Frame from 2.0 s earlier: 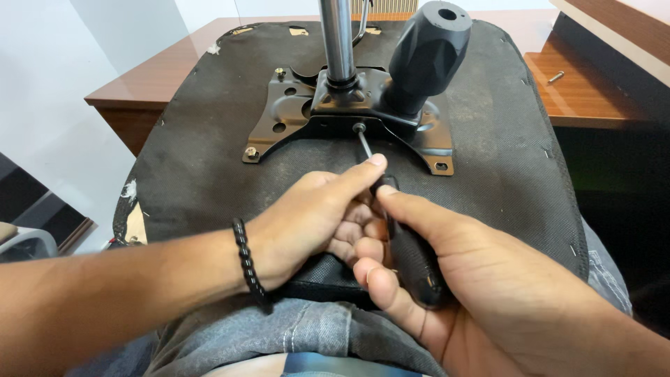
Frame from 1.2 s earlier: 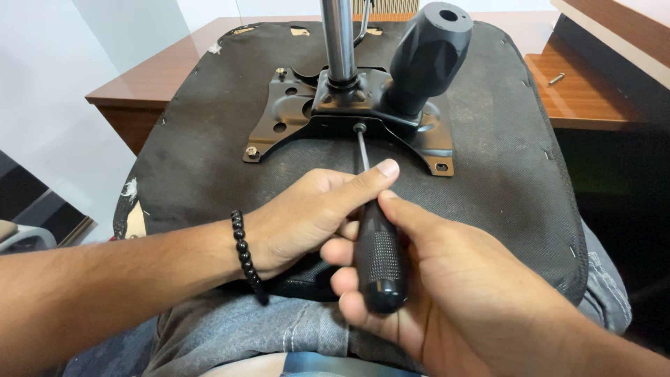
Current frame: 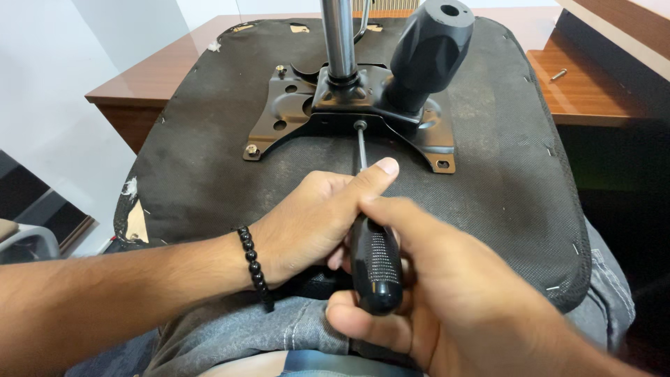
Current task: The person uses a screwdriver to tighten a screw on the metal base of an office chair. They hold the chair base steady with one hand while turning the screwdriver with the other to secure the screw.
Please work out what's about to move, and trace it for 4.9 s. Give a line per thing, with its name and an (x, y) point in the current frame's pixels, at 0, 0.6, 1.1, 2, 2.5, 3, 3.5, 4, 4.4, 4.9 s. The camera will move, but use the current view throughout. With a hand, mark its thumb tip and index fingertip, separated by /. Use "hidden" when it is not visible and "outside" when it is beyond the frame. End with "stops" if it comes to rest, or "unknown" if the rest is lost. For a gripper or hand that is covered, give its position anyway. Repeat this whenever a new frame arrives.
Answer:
black-handled screwdriver: (371, 230) (370, 246) (362, 228) (361, 239) (360, 253) (352, 225) (349, 224) (354, 224) (358, 228) (369, 240)
left hand: (385, 163)/(372, 232) (388, 166)/(358, 230) (382, 169)/(366, 230) (386, 167)/(365, 232) (387, 172)/(366, 235) (384, 167)/(367, 220) (379, 156)/(356, 223) (379, 159)/(366, 224) (381, 163)/(360, 236) (389, 171)/(361, 242)
right hand: (371, 200)/(350, 266) (358, 203)/(343, 265) (373, 179)/(336, 265) (364, 206)/(350, 285) (355, 210)/(349, 293) (375, 206)/(364, 300) (370, 209)/(351, 283) (379, 207)/(357, 280) (373, 208)/(351, 268) (368, 211)/(353, 275)

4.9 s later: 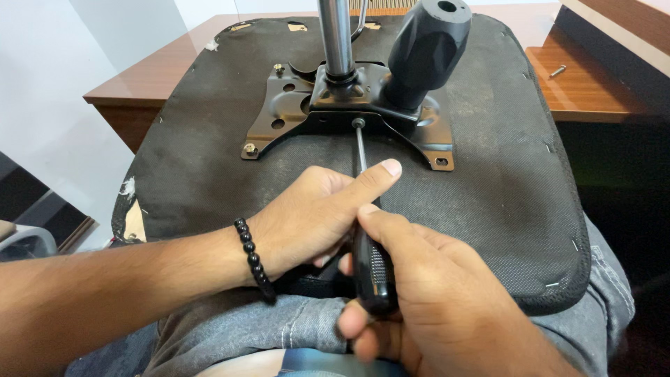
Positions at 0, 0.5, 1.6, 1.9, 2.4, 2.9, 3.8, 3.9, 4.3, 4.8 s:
black-handled screwdriver: (366, 237) (375, 220) (357, 205) (360, 232) (371, 216) (357, 234) stops
left hand: (387, 167)/(359, 238) (386, 166)/(356, 232) (379, 150)/(347, 225) (380, 156)/(357, 239) (388, 165)/(353, 236) (387, 162)/(361, 237) (384, 160)/(360, 239) (384, 159)/(362, 238) (382, 160)/(357, 238) (384, 160)/(358, 241)
right hand: (366, 207)/(350, 272) (344, 220)/(368, 265) (348, 217)/(348, 259) (370, 223)/(346, 270) (355, 208)/(361, 272) (371, 203)/(357, 287) (376, 207)/(349, 284) (375, 205)/(353, 285) (368, 206)/(348, 275) (372, 211)/(353, 278)

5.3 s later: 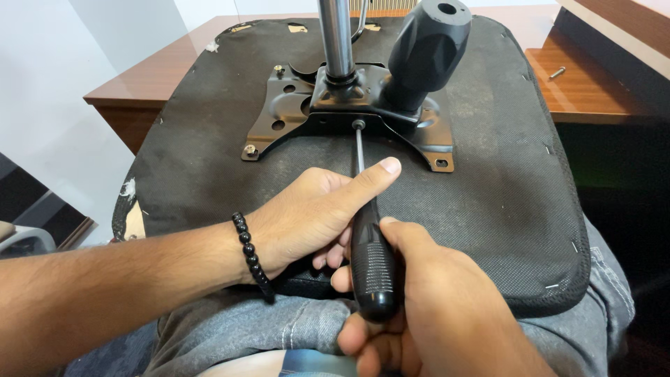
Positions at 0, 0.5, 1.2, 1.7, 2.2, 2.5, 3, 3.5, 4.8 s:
black-handled screwdriver: (368, 232) (367, 245) (368, 244) (375, 220) (376, 218) (374, 227) (372, 219) (355, 246) (362, 241)
left hand: (388, 165)/(364, 238) (394, 171)/(362, 241) (380, 182)/(359, 228) (381, 178)/(358, 230) (384, 179)/(355, 232) (385, 180)/(355, 232) (383, 172)/(363, 229) (384, 179)/(361, 236) (388, 182)/(350, 237)
right hand: (396, 232)/(357, 295) (376, 220)/(367, 279) (371, 219)/(369, 269) (355, 227)/(372, 273) (356, 223)/(380, 267) (347, 237)/(382, 262) (349, 225)/(361, 266) (365, 228)/(361, 283) (372, 219)/(361, 287)

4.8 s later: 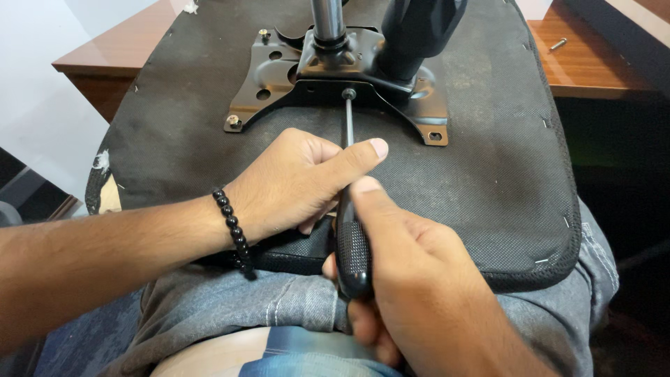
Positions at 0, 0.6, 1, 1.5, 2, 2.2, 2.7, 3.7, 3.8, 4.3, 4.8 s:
black-handled screwdriver: (350, 212) (339, 224) (350, 212) (354, 233) (346, 228) (351, 212) (349, 209) (350, 224) (350, 212) (351, 214) (354, 191)
right hand: (361, 188)/(348, 259) (345, 194)/(353, 244) (359, 195)/(357, 253) (345, 203)/(357, 250) (340, 192)/(353, 248) (361, 191)/(340, 261) (360, 190)/(345, 251) (351, 195)/(352, 252) (357, 184)/(347, 249) (358, 188)/(344, 243) (345, 195)/(346, 243)

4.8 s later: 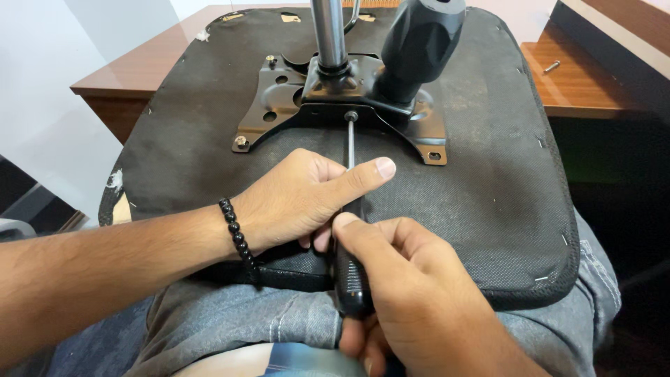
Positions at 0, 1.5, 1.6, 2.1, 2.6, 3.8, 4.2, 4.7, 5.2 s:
black-handled screwdriver: (352, 212) (358, 215) (357, 219) (360, 214) (356, 226) (363, 211) (364, 216) (359, 209) (365, 211)
left hand: (381, 169)/(337, 226) (383, 166)/(347, 221) (384, 166)/(346, 220) (379, 161)/(346, 218) (379, 163)/(346, 223) (381, 155)/(347, 220) (381, 159)/(347, 220) stops
right hand: (343, 216)/(345, 262) (333, 231)/(359, 259) (323, 237)/(361, 255) (337, 231)/(353, 260) (365, 209)/(350, 261) (363, 216)/(363, 252) (328, 233)/(358, 245) (362, 212)/(351, 258) (336, 225)/(351, 257)

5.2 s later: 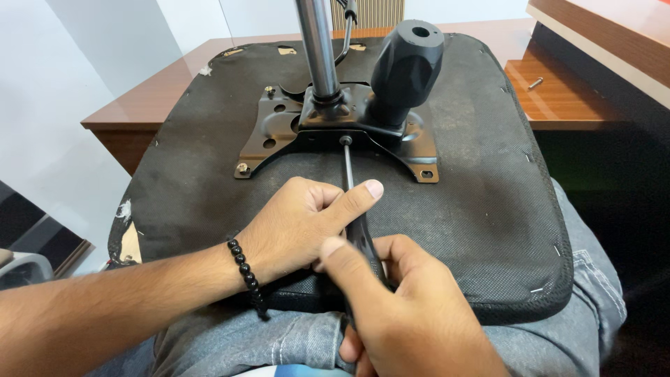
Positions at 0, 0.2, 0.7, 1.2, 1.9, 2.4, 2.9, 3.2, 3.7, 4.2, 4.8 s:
black-handled screwdriver: (359, 235) (358, 231) (336, 238) (353, 233) (352, 262) (351, 252) (365, 248) (360, 230) (357, 256) (359, 254) (357, 251)
left hand: (373, 188)/(342, 243) (370, 186)/(341, 244) (361, 173)/(337, 226) (366, 179)/(341, 235) (364, 180)/(348, 238) (366, 189)/(349, 239) (370, 195)/(356, 241) (370, 192)/(347, 244) (371, 197)/(349, 245) (372, 199)/(353, 247) (372, 199)/(347, 249)
right hand: (332, 249)/(349, 280) (340, 244)/(345, 284) (315, 254)/(349, 272) (338, 241)/(330, 283) (347, 224)/(331, 266) (358, 220)/(332, 258) (379, 218)/(345, 259) (343, 230)/(340, 255) (353, 223)/(331, 259) (366, 228)/(339, 259) (361, 217)/(335, 256)

